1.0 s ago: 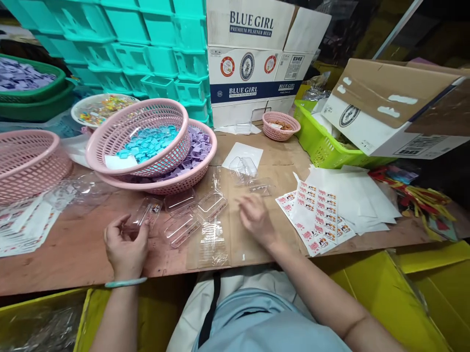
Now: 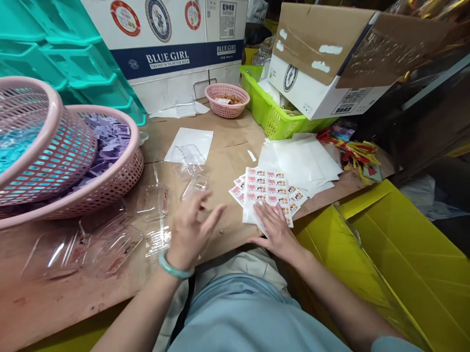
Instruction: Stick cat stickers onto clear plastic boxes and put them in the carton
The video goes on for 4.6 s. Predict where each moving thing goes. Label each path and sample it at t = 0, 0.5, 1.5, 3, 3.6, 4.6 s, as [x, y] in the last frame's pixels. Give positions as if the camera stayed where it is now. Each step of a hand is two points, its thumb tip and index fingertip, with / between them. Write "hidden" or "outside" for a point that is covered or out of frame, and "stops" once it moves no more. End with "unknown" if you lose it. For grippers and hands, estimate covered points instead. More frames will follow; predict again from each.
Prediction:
clear plastic box: [195, 188] [195, 188] [195, 188] [195, 188] [195, 188] [212, 210]
cat sticker sheet: [266, 196] [257, 208] [255, 196] [261, 187] [260, 191] [260, 191]
cat sticker: hidden hidden hidden [248, 182] [225, 173] [216, 206]
left hand: [223, 207]/[213, 196] [242, 223]/[240, 228] [251, 214]/[254, 213] [242, 195]/[246, 195] [177, 180]/[179, 180] [212, 222]/[210, 200]
right hand: [251, 235]/[254, 204] [261, 242]/[249, 234] [246, 214]/[243, 201] [254, 193]/[250, 183] [229, 174]/[232, 175] [218, 202]/[222, 203]

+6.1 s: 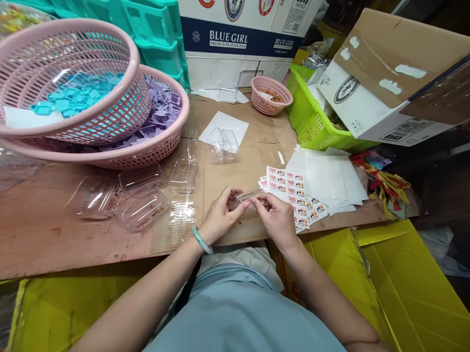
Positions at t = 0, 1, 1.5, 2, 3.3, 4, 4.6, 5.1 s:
clear plastic box: [246, 198] [180, 200] [174, 199] stops
clear plastic box: [218, 144] [218, 144] [213, 165] [217, 186] [251, 185] stops
clear plastic box: [230, 142] [230, 142] [225, 167] [245, 156] [235, 158] stops
cat sticker sheet: [287, 196] [287, 196] [287, 196] [287, 196] [284, 213] [286, 214] [286, 214] [297, 196]
cat sticker: [248, 202] [183, 205] [181, 207] stops
left hand: [249, 203]/[244, 194] [174, 219]/[177, 207] [219, 195]/[221, 178] [232, 196]/[231, 196] [273, 217]/[279, 213] [277, 213]/[282, 207] [273, 209]/[279, 204] [288, 197]/[288, 185]
right hand: [253, 199]/[252, 201] [217, 184]/[213, 175] [230, 161]/[229, 151] [242, 160]/[245, 145] [272, 212]/[268, 199] [283, 202]/[277, 197] [280, 202]/[276, 198] [350, 173]/[346, 170]

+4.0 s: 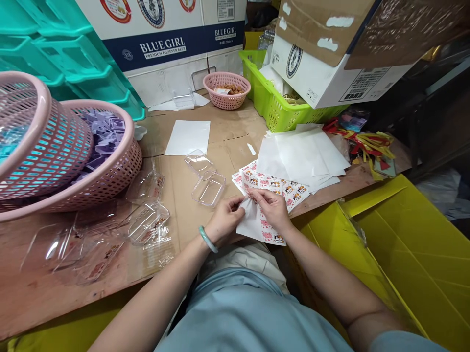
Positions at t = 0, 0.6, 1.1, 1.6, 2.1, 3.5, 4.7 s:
clear plastic box: [209, 190] [209, 190] [209, 190] [209, 190] [215, 197] [195, 215] [198, 214]
cat sticker sheet: [261, 207] [261, 206] [266, 185] [260, 183] [263, 187] stops
cat sticker: hidden hidden hidden [247, 190] [258, 186] [205, 212] [208, 212]
translucent film sheet: hidden hidden [296, 147] [314, 154] stops
left hand: [248, 210]/[255, 201] [245, 206]/[252, 198] [255, 191]/[253, 178] [238, 192]/[243, 191] [217, 177]/[222, 181] [203, 226]/[199, 196] [201, 214]/[199, 202]
right hand: [253, 196]/[248, 192] [249, 197]/[246, 193] [312, 148]/[309, 146] [242, 198]/[244, 172] [260, 176]/[261, 178] [199, 207]/[208, 213] [204, 211]/[210, 203]

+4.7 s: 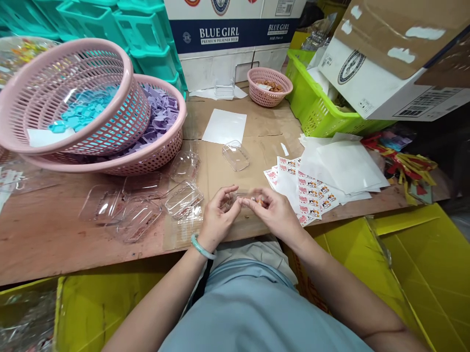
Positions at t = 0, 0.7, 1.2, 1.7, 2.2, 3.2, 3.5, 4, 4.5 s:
clear plastic box: [241, 200] [247, 204] [249, 207] [252, 209] [253, 209] [251, 208] [250, 209] stops
cat sticker: [248, 200] [248, 204] [250, 206] [254, 208] stops
left hand: [243, 201]/[238, 190] [242, 205]/[237, 193] [242, 210]/[234, 198] [248, 214]/[241, 199] stops
right hand: [248, 198]/[250, 193] [263, 196]/[269, 182] [263, 201]/[264, 191] [266, 203]/[261, 200] [270, 205]/[265, 206] [267, 207]/[267, 201] [261, 211]/[260, 217] [268, 203]/[269, 195] [263, 207]/[264, 209]

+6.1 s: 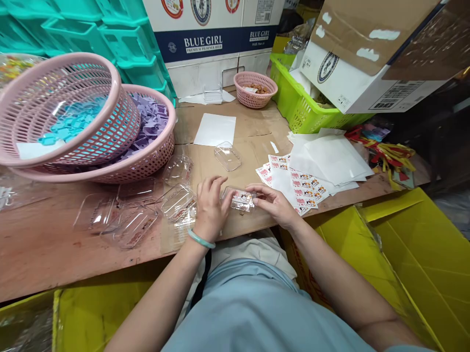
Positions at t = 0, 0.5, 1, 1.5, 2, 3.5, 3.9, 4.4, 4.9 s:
clear plastic box: [239, 199] [243, 200] [239, 203] [235, 203] [236, 207] [238, 210] [238, 212] [241, 211] [235, 204]
cat sticker: [241, 203] [243, 201] [241, 198] [232, 198] [234, 199] [232, 196] [233, 199] [236, 198] [238, 195]
left hand: [233, 191]/[232, 181] [253, 204]/[247, 196] [238, 199]/[239, 199] [226, 193]/[230, 197] unknown
right hand: [253, 199]/[246, 190] [257, 197]/[249, 195] [248, 197]/[243, 192] [237, 206]/[231, 192] [241, 202]/[239, 196] [239, 197]/[237, 201] [241, 194]/[242, 199] [242, 198]/[240, 199] [242, 191]/[242, 194]

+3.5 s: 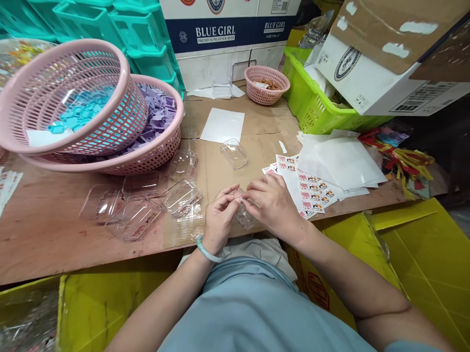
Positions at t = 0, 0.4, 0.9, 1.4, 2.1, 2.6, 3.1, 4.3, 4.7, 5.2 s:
cat sticker: [238, 197] [239, 199] [242, 199] [244, 196] [248, 201] [238, 210] [236, 214] [242, 219] stops
left hand: [241, 199]/[245, 201] [242, 201]/[245, 203] [241, 199]/[245, 202] [244, 207]/[238, 188] [233, 202]/[244, 190] [238, 213]/[240, 202] [236, 217]/[237, 207] [247, 222]/[251, 208] [248, 220]/[251, 206] [246, 220]/[249, 205]
right hand: [245, 197]/[242, 201] [247, 195]/[248, 200] [248, 199]/[246, 200] [249, 192]/[248, 195] [263, 193]/[261, 197] [253, 207]/[250, 208] [252, 221]/[240, 215] [257, 214]/[255, 215] [256, 216]/[257, 219] [255, 216]/[258, 222]

